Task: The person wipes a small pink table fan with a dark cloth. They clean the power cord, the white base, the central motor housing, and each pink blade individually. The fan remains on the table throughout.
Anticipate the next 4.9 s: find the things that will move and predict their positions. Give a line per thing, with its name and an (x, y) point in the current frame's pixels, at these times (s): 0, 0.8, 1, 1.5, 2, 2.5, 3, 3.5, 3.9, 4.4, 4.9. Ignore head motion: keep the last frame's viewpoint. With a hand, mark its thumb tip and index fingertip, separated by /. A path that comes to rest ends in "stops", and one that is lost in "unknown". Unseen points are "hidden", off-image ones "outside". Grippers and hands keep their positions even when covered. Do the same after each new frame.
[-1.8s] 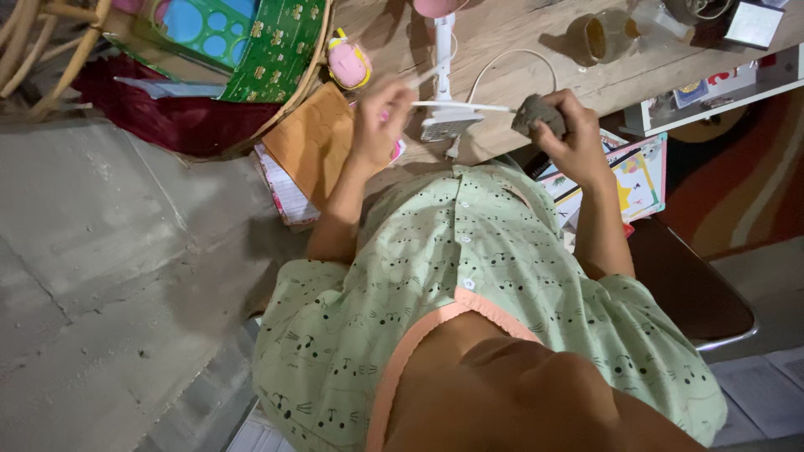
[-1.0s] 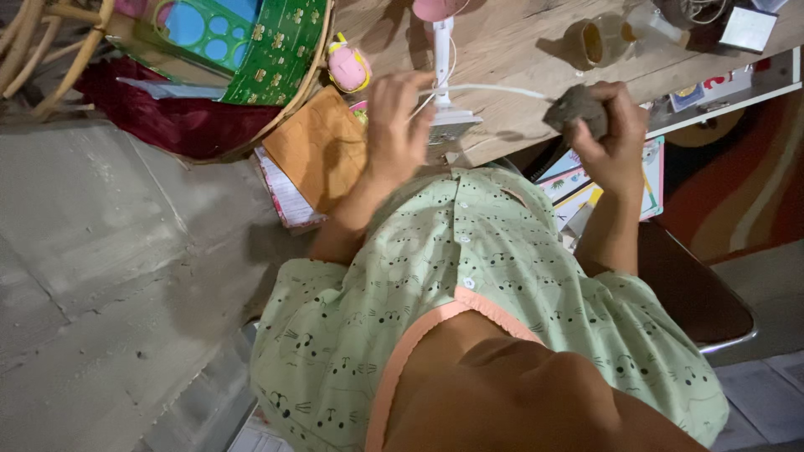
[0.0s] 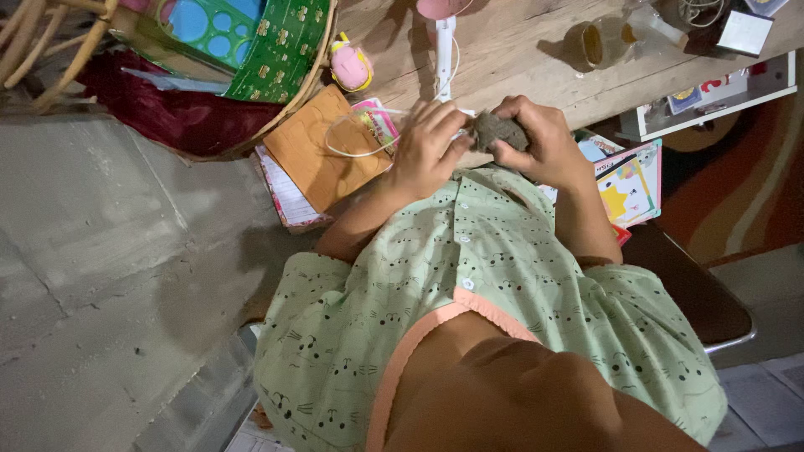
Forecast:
dark grey cloth: (498, 132) (501, 107) (484, 116) (517, 106) (494, 101) (495, 98) (569, 66) (614, 54) (568, 53) (538, 35) (482, 97)
white power cord: (377, 148) (355, 148) (352, 147) (425, 93) (325, 129) (407, 68) (457, 30) outside (531, 5) (484, 23) (489, 57)
left hand: (474, 133)/(466, 122) (441, 125)/(448, 133) (435, 120)/(446, 125) (425, 117)/(423, 112) (411, 113)/(415, 101) (404, 116)/(402, 91) (490, 74)/(481, 38) (536, 63)/(554, 2) (514, 96)/(479, 39) (432, 99)/(421, 73) (430, 106)/(424, 88)
right hand: (490, 145)/(500, 121) (508, 104)/(505, 91) (464, 150)/(475, 102) (488, 129)/(502, 99) (489, 111)/(490, 84) (489, 113)/(491, 87) (543, 63)/(563, 57) (597, 55)/(621, 26) (554, 69)/(574, 46) (534, 55)/(548, 23) (480, 118)/(477, 93)

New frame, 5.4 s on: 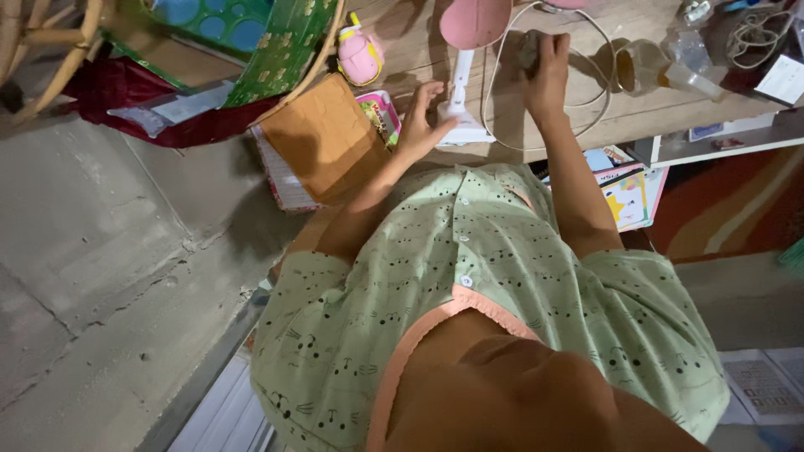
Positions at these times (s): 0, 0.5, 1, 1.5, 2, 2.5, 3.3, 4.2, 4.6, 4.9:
dark grey cloth: (530, 51) (465, 65) (453, 96) (448, 109) (484, 111) (493, 113) (456, 119) (477, 63) (489, 72) (486, 73)
small pink and white table fan: (462, 73) (459, 90) (459, 69) (459, 70) (454, 71) (449, 68) (450, 67) (470, 58) (482, 61) (475, 69)
left hand: (457, 120)/(439, 84) (448, 143)/(437, 125) (451, 145)/(435, 134) (449, 141)/(431, 133) (447, 138)/(428, 129) (446, 134)/(428, 128) (451, 135)/(431, 127) (434, 106)/(423, 101) (444, 100)/(430, 82) (454, 132)/(452, 94)
right hand: (528, 69)/(538, 37) (462, 74)/(454, 52) (463, 109)/(451, 96) (457, 116)/(446, 109) (493, 122)/(475, 120) (514, 121)/(492, 113) (481, 130)/(463, 120) (463, 64)/(488, 32) (480, 67)/(484, 43) (479, 62)/(477, 43)

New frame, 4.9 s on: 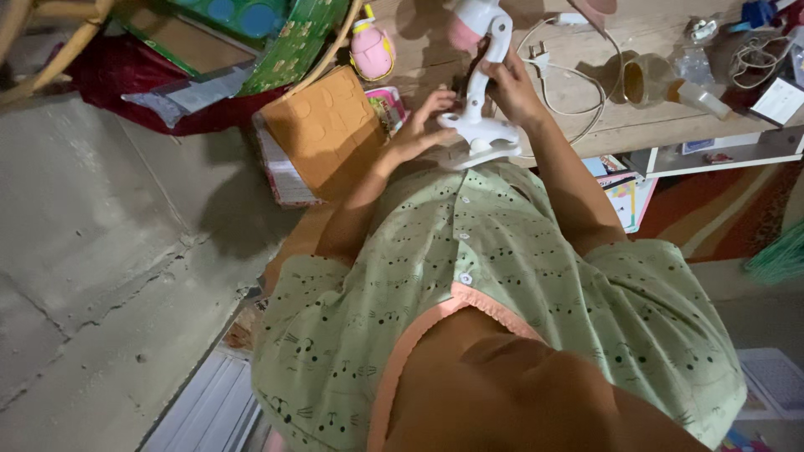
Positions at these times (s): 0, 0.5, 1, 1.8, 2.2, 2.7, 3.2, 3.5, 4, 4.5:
dark grey cloth: (490, 75) (488, 78) (510, 65) (480, 85) (457, 108) (482, 121) (486, 126) (476, 143) (483, 106) (483, 108)
small pink and white table fan: (482, 73) (467, 74) (465, 77) (470, 96) (478, 86) (474, 94) (479, 89) (478, 85) (492, 77) (508, 80)
left hand: (456, 134)/(455, 96) (453, 122)/(431, 90) (457, 127)/(438, 102) (445, 124)/(440, 112) (439, 128)/(432, 106) (447, 128)/(450, 122) (449, 121)/(452, 118) (450, 116)/(449, 118) (447, 135)/(446, 108) (452, 161)/(429, 111)
right hand: (484, 64)/(482, 45) (477, 68)/(486, 44) (500, 70)/(517, 50) (482, 102)/(477, 85) (467, 124)/(459, 111) (482, 121)/(479, 107) (484, 127)/(486, 116) (486, 144)/(477, 132) (484, 128)/(486, 100) (483, 120)/(479, 106)

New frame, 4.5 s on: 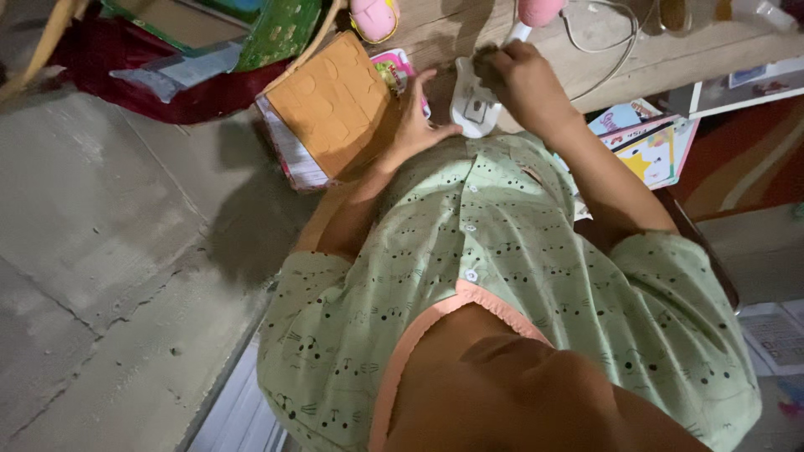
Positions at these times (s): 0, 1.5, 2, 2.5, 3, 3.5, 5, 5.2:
dark grey cloth: (489, 68) (470, 105) (464, 109) (506, 103) (471, 125) (462, 126) (478, 97) (475, 99)
small pink and white table fan: (513, 38) (501, 60) (501, 60) (501, 60) (501, 60) (503, 65) (506, 57) (506, 59)
left hand: (459, 128)/(431, 74) (438, 124)/(432, 95) (437, 125)/(433, 98) (438, 118)/(431, 97) (441, 115)/(436, 96) (442, 102)/(461, 99) (459, 129)/(460, 95) (459, 130)/(456, 94)
right hand: (489, 82)/(484, 67) (479, 118)/(464, 94) (470, 130)/(461, 117) (507, 116)/(505, 97) (484, 128)/(478, 119) (472, 140)/(458, 127) (467, 111)/(478, 85) (473, 117)/(476, 89)

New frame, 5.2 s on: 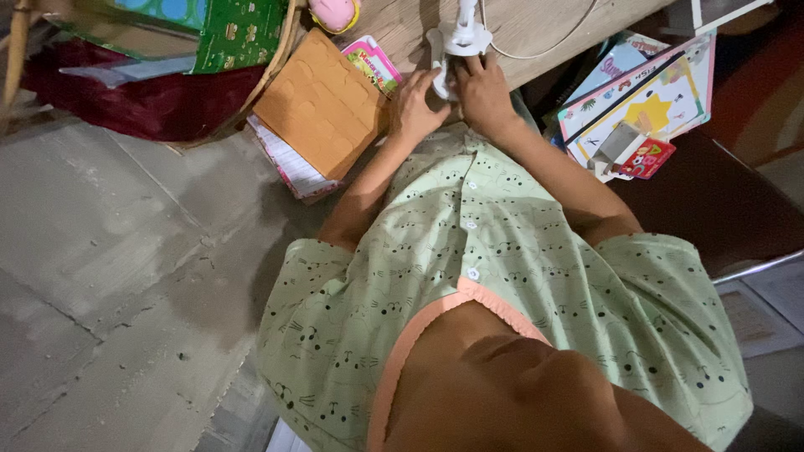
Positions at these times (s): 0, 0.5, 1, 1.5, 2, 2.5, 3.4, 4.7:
dark grey cloth: (457, 72) (471, 81) (471, 88) (471, 88) (442, 99) (475, 88) (445, 77) (454, 51)
small pink and white table fan: (465, 28) (462, 30) (464, 30) (464, 31) (449, 10) stops
left hand: (446, 106)/(438, 68) (447, 102)/(435, 67) (440, 99)/(436, 69) (444, 99)/(437, 69) (416, 107)/(421, 89) (421, 99)/(425, 70) (390, 90)/(389, 67) (386, 88)/(380, 68)
right hand: (458, 91)/(457, 60) (480, 96)/(468, 77) (484, 104)/(469, 82) (484, 104)/(472, 85) (460, 108)/(439, 92) (487, 101)/(470, 87) (473, 95)/(436, 72) (461, 57)/(448, 53)

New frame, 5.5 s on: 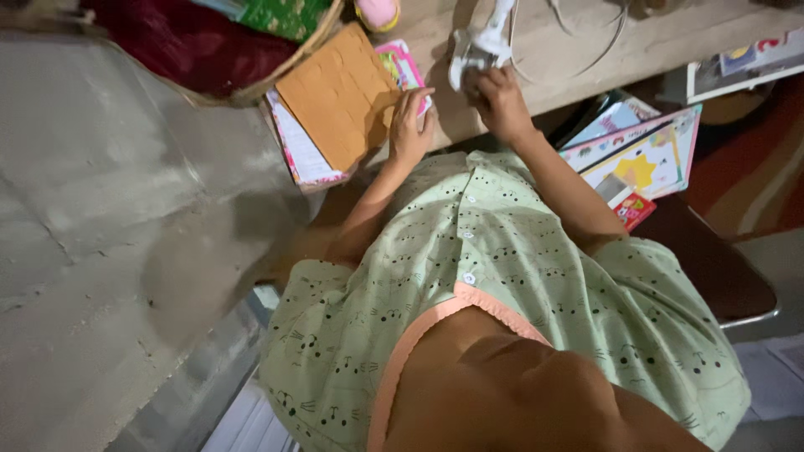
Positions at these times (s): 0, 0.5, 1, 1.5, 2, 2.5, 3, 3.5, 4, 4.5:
dark grey cloth: (474, 75) (458, 77) (476, 42) (492, 53) (466, 90) (452, 84) (456, 63) (465, 62) (484, 71) (456, 98)
small pink and white table fan: (494, 30) (468, 35) (463, 49) (449, 66) (442, 67) (443, 59) (448, 58) (445, 73) (447, 73) (449, 66)
left hand: (430, 110)/(429, 89) (437, 91)/(432, 61) (445, 91)/(453, 87) (432, 112)/(440, 104) (452, 117)/(444, 102) (457, 112)/(425, 63) (457, 115)/(427, 66) (457, 111)/(431, 71) (453, 114)/(428, 74) (450, 114)/(426, 76)
right hand: (473, 98)/(468, 77) (467, 86)/(454, 65) (477, 49)/(472, 19) (495, 73)/(495, 33) (478, 92)/(465, 73) (452, 95)/(443, 82) (465, 84)/(449, 62) (471, 66)/(466, 47) (489, 81)/(481, 66) (461, 112)/(454, 93)

